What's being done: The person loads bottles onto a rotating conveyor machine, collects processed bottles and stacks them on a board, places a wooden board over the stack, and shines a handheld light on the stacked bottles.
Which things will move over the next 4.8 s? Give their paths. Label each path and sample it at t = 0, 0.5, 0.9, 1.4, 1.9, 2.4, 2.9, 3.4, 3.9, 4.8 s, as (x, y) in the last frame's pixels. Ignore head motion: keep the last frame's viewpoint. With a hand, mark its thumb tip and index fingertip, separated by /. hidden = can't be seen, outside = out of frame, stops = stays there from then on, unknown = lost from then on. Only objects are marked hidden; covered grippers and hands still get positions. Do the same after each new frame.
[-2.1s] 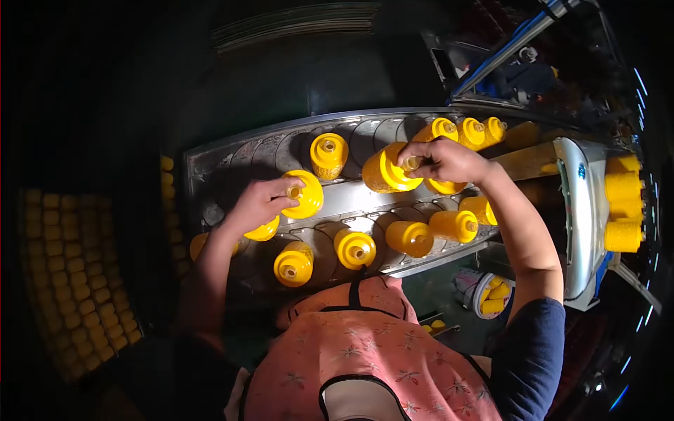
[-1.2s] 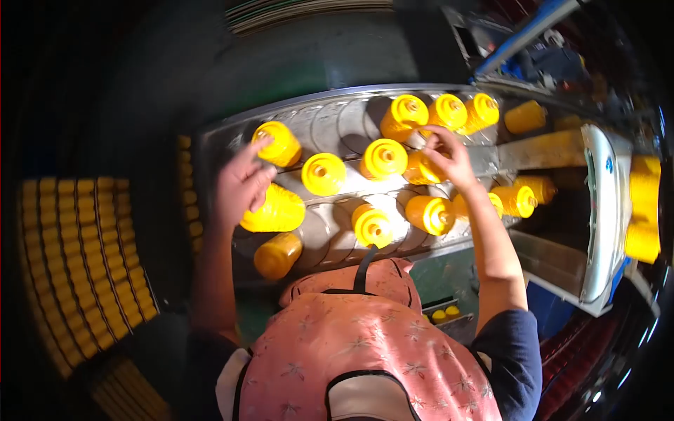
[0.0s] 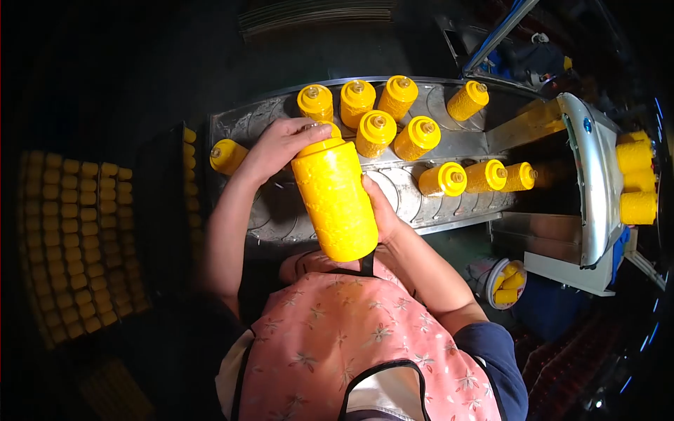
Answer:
yellow bottle: (375, 134) (375, 134) (375, 134) (375, 134) (375, 134) (375, 134) (375, 134) (380, 119) (407, 96) (492, 148)
yellow bottle: (417, 138) (417, 138) (418, 133) (459, 116) (515, 147) (532, 113) (391, 62) (320, 58) stops
yellow bottle: (335, 200) (341, 204) (337, 187) (503, 128) stops
left hand: (322, 128)/(330, 136) (345, 135)/(348, 150) (348, 177)/(344, 161) (377, 144)/(375, 132) (470, 133)/(486, 151) (434, 152)/(430, 98) (269, 151)/(268, 137) (290, 132)/(291, 123) (363, 101)/(389, 116) (340, 116)/(330, 88)
right hand: (360, 184)/(324, 186) (359, 170)/(320, 179) (426, 136)/(445, 125) (495, 102)/(485, 95) (554, 125)/(534, 110) (546, 92)/(528, 80) (381, 55)/(383, 51) (383, 115)/(378, 99) (455, 52)/(435, 54) (516, 133)/(504, 123)

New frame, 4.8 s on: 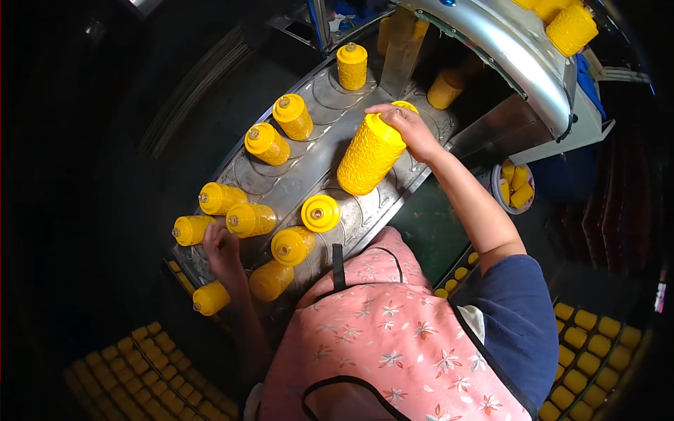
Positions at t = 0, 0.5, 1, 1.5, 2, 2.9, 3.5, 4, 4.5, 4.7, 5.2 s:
yellow bottle: (251, 220) (251, 220) (269, 215) (301, 198) (332, 195) (365, 156) hidden hidden hidden hidden hidden
yellow bottle: (372, 154) (407, 124) (413, 147) (386, 185) (386, 185) hidden hidden hidden hidden hidden hidden
dark wooden board with chipped corner: hidden hidden hidden hidden hidden (507, 299) (507, 299) (507, 299) (494, 307) (492, 308) (513, 351)
left hand: (239, 234)/(217, 219) (245, 247)/(229, 237) (244, 224)/(238, 214) (212, 226)/(224, 216) (265, 188)/(282, 186) (392, 161)/(375, 141) (500, 263)/(497, 263) (545, 258)/(545, 250) (542, 249)/(543, 238) (544, 248)/(541, 240) (581, 288)/(582, 282)
right hand: (387, 115)/(370, 114) (422, 88)/(407, 87) (424, 129)/(427, 117) (306, 259)/(291, 225) (355, 214)/(320, 234) (470, 247)/(463, 248) (467, 346)/(461, 345) (478, 342)/(473, 339) (449, 318)/(442, 309) (457, 322)/(449, 314) (463, 377)/(459, 369)

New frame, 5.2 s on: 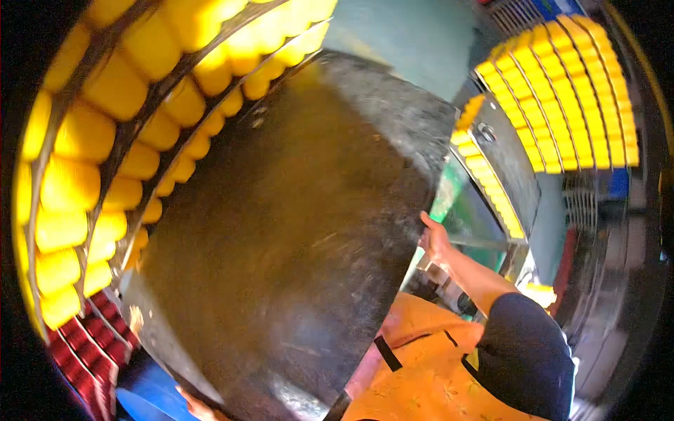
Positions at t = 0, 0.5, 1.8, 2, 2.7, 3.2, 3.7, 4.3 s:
dark wooden board with chipped corner: (290, 237) (464, 191) (572, 296) (570, 306) (571, 324) (570, 332) (554, 345) (547, 334)
left hand: (167, 372)/(162, 368) (111, 311)/(103, 292) (579, 237)/(574, 230) (574, 258)/(569, 254) (577, 284)/(574, 283) (586, 286)/(583, 284) (567, 313)/(565, 311) (550, 305)/(550, 300)
right hand: (422, 213)/(415, 219) (507, 222)/(492, 227) (558, 308)/(553, 304) (555, 317)/(552, 312) (558, 333)/(557, 328) (550, 344)/(550, 339) (529, 353)/(527, 354) (531, 333)/(529, 331)

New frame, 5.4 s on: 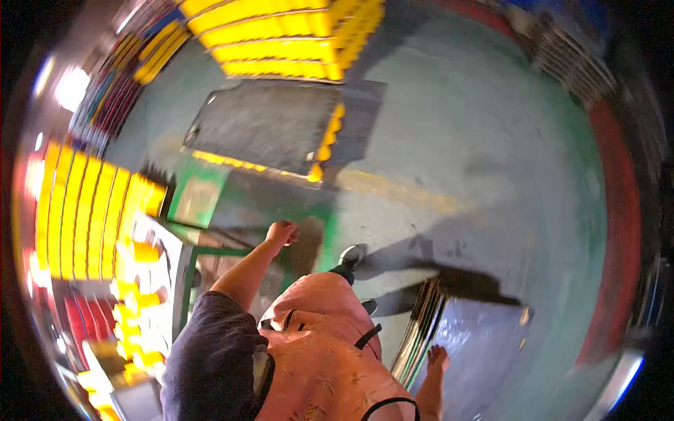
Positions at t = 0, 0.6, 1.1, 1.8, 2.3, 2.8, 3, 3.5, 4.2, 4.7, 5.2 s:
dark wooden board with white spot: (263, 124) (263, 124) (263, 124) (263, 124) (263, 124) (263, 124) (263, 124) (251, 125) (216, 79) (239, 83) (326, 153)
silver headlamp with black strap: hidden (198, 142) (198, 142) (198, 142) (197, 139) (199, 136) (210, 149) (239, 157) (205, 125) (220, 142) (275, 216)
left hand: (296, 225)/(297, 231) (209, 214)/(214, 217) (180, 205)/(185, 207) (156, 149)/(159, 150) (189, 135)/(190, 137) (195, 125)/(198, 128) (198, 117)/(201, 117) (199, 112)/(201, 117) (182, 53)/(184, 54) (203, 35)/(208, 34) (284, 47)/(292, 47)
right hand: (443, 347)/(440, 344) (322, 197)/(323, 197) (261, 134)/(264, 135) (194, 130)/(197, 132) (188, 132)/(193, 133) (196, 129)/(198, 133) (208, 140)/(208, 144) (237, 148)/(239, 150) (202, 122)/(204, 116) (212, 145)/(217, 132) (262, 224)/(273, 211)

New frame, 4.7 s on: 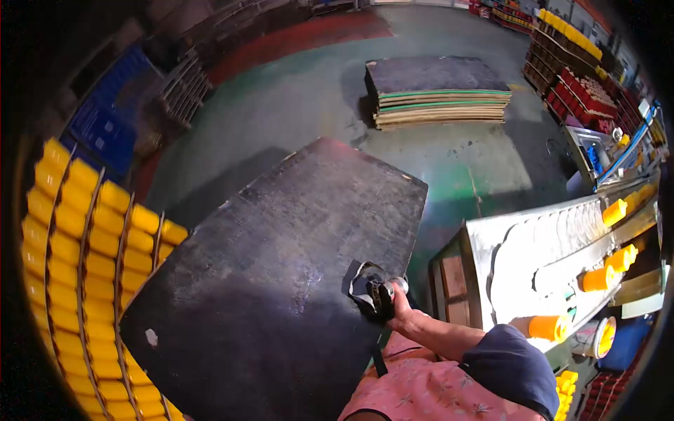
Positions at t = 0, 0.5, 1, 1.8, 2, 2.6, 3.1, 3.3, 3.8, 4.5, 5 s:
dark wooden board with white spot: (279, 289) (356, 161) (393, 118) (435, 111) (434, 110) (410, 98) (429, 96) (429, 96) hidden hidden hidden
silver headlamp with black strap: (378, 293) (431, 180) (443, 128) (467, 132) (462, 134) (427, 106) (384, 117) (396, 139) (349, 284) (271, 348) (283, 346)
left hand: (173, 366)/(173, 367) (239, 200)/(234, 208) (297, 115)/(288, 122) (364, 109)/(353, 112) (373, 112)/(364, 119) (369, 110)/(362, 112) (390, 103)/(372, 111) (415, 123)/(393, 146) (367, 292)/(356, 295) (256, 365)/(257, 361) (267, 370)/(271, 361)
right hand: (392, 281)/(369, 285) (446, 165)/(430, 165) (453, 114)/(442, 115) (471, 116)/(465, 122) (467, 118)/(465, 126) (421, 94)/(422, 100) (397, 93)/(384, 103) (414, 120)/(400, 127) (356, 278)/(356, 283) (255, 353)/(254, 341) (268, 359)/(267, 346)

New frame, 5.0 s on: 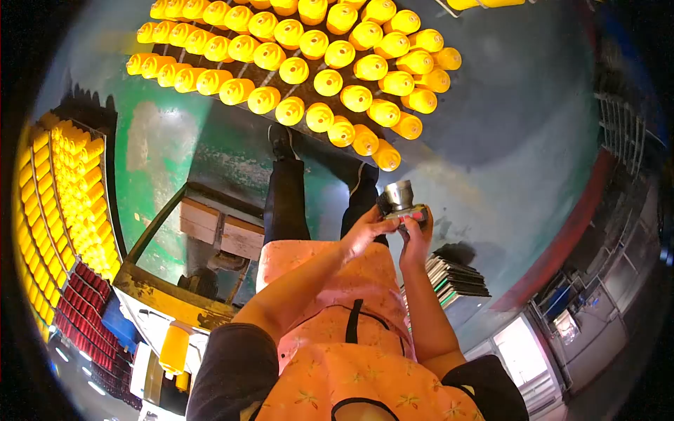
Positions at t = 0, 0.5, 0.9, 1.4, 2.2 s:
silver headlamp with black strap: (400, 203) (423, 219) (434, 200) (352, 160) (217, 102)
left hand: (397, 221)/(399, 205) (421, 229)/(423, 221) (311, 213)/(299, 196) (297, 217)/(278, 203) (245, 185)/(229, 181)
right hand: (408, 219)/(420, 206) (425, 230)/(438, 223) (425, 208)/(446, 194) (345, 175)/(363, 146) (215, 120)/(222, 83)

